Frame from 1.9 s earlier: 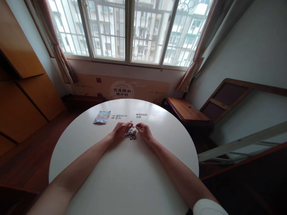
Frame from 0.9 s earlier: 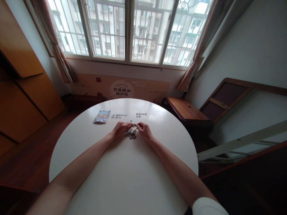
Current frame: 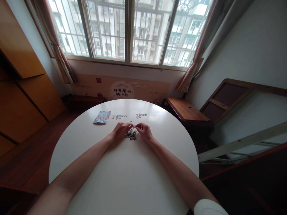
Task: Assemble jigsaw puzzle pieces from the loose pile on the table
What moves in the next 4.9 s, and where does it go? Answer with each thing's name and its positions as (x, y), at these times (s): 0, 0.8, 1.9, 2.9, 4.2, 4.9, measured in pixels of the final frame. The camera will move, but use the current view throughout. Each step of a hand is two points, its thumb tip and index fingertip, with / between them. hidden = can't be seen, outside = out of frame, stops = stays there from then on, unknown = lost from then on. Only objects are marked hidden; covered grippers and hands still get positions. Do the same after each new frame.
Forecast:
small jigsaw puzzle piece: (135, 126) (144, 125) (143, 117) stops
right hand: (136, 127)/(136, 127) (144, 125)/(146, 130) (139, 121)/(142, 118) (140, 121)/(143, 117) (136, 125)/(135, 126) (138, 122)/(138, 123)

